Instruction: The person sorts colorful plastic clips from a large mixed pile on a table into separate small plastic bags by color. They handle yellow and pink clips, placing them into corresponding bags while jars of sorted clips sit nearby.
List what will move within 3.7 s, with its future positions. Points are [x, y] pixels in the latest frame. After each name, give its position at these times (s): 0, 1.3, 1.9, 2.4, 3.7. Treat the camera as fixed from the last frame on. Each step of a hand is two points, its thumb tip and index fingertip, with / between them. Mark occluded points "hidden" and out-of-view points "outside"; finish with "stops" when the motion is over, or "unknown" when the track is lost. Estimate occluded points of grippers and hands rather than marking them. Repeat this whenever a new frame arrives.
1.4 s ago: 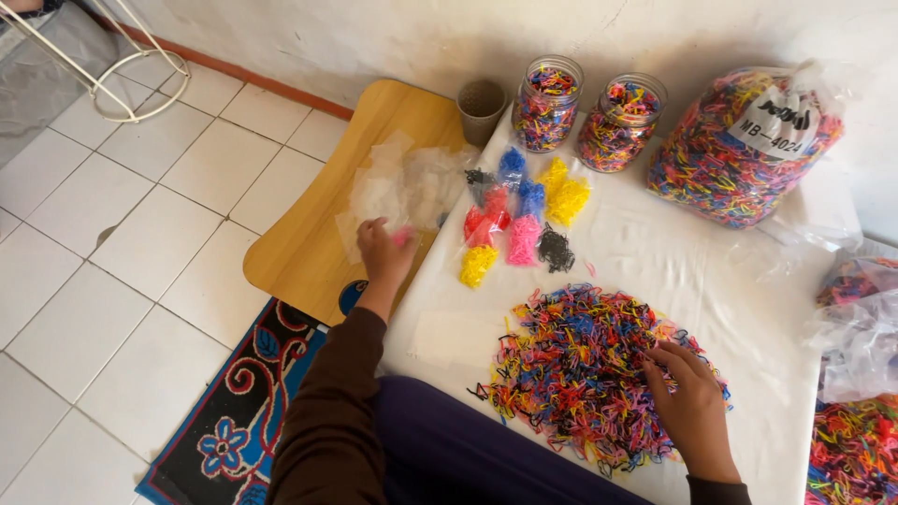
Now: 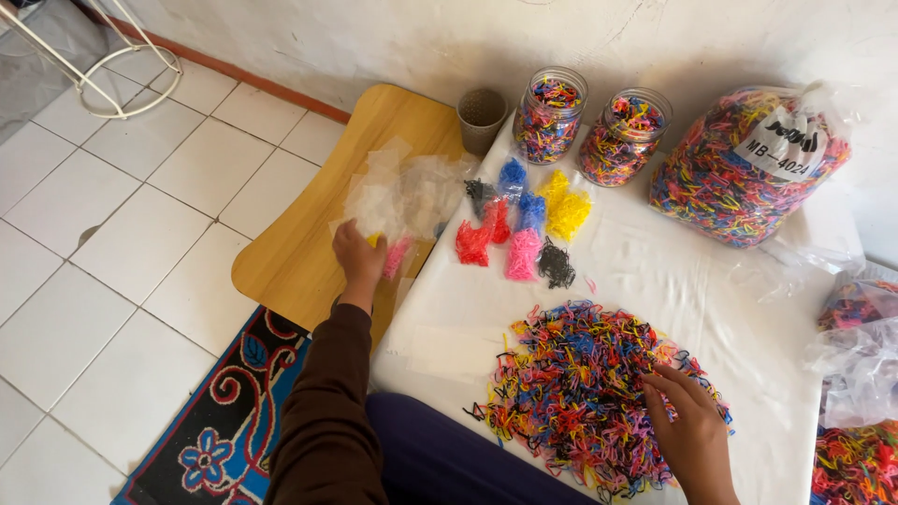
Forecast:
small bag of red clips: [471, 244] [332, 251] stops
small bag of red clips: [495, 222] [495, 222] [491, 212] [322, 248] [305, 252]
fuller small bag of pink clips: [523, 255] [523, 255] [523, 255] [523, 255] [409, 218]
left hand: [381, 235]/[353, 219] [375, 207]/[362, 193] [487, 201]/[478, 203] [309, 240]/[309, 244] [405, 210]/[400, 203]

